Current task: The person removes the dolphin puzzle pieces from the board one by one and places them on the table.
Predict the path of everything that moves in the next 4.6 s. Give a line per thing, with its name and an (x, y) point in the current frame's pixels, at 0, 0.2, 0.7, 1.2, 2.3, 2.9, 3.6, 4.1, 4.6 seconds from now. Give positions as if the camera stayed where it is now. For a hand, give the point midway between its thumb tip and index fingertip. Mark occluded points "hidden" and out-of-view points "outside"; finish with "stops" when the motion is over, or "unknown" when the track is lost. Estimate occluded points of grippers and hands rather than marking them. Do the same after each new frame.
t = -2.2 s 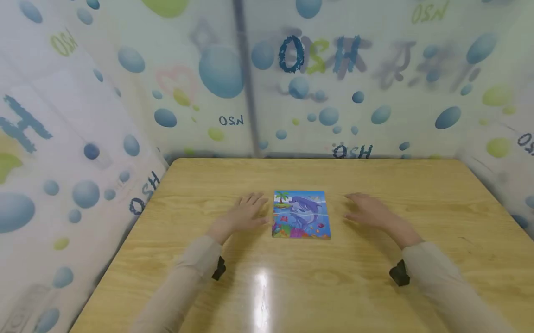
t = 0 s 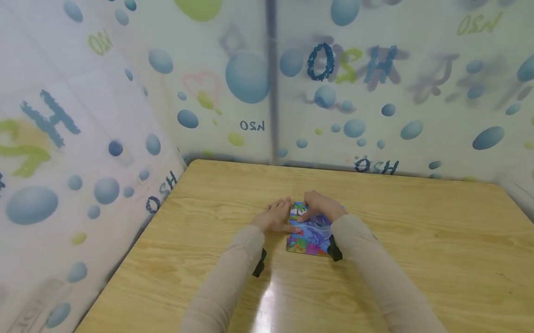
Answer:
palm tree corner puzzle piece: (299, 209) (299, 209) (299, 209) (300, 208) (313, 205) (342, 205) (358, 212) stops
right hand: (298, 214) (298, 213) (298, 213) (299, 214) (309, 201) (340, 201) (355, 208) stops

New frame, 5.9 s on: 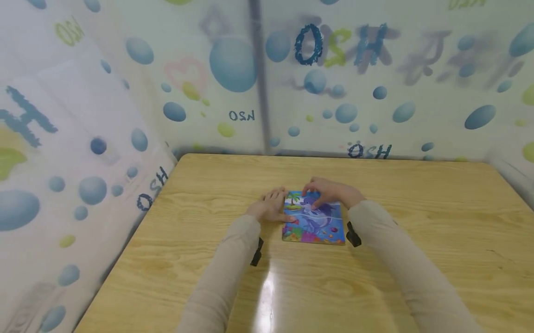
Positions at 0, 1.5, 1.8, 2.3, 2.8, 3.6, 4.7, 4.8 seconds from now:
dolphin head puzzle piece: (311, 198) (308, 199) (308, 199) (311, 199) (315, 198) (370, 195) (374, 201) (374, 201)
right hand: (302, 203) (303, 203) (303, 202) (306, 203) (308, 201) (362, 191) (370, 198) (369, 198)

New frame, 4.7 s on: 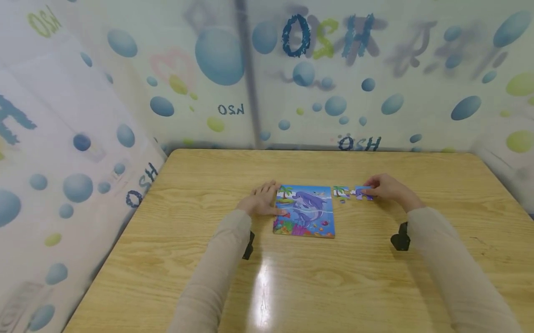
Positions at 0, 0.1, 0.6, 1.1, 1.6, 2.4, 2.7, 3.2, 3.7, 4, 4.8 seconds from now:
right hand: (359, 190) (359, 189) (359, 189) (344, 182) (323, 187) (311, 198) stops

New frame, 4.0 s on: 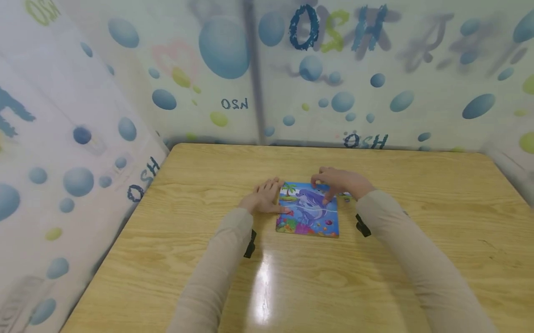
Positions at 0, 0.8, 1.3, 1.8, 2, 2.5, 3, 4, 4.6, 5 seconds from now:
blue sky and dolphin back corner puzzle piece: (322, 190) (322, 190) (322, 190) (320, 190) (321, 190) (326, 189) (349, 184) (396, 192) stops
right hand: (315, 197) (316, 198) (314, 198) (315, 198) (314, 197) (319, 190) (342, 185) (388, 188) (390, 191) unknown

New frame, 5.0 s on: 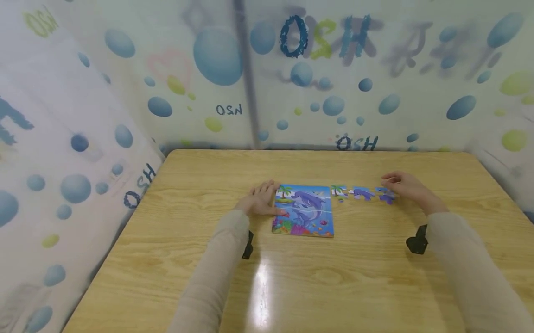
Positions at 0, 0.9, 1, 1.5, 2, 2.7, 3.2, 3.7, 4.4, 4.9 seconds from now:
blue water edge puzzle piece with island shore: (283, 206) (283, 206) (283, 206) (283, 207) (283, 207) (283, 207) (284, 205) (286, 203) (328, 203) (346, 206)
left hand: (278, 197) (277, 201) (277, 204) (277, 207) stops

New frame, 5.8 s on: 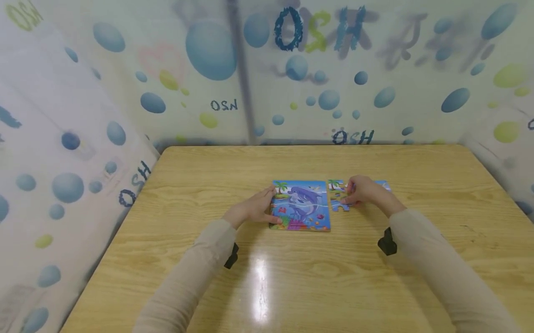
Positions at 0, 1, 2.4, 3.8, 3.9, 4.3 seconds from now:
right hand: (341, 198) (304, 196) (291, 200) stops

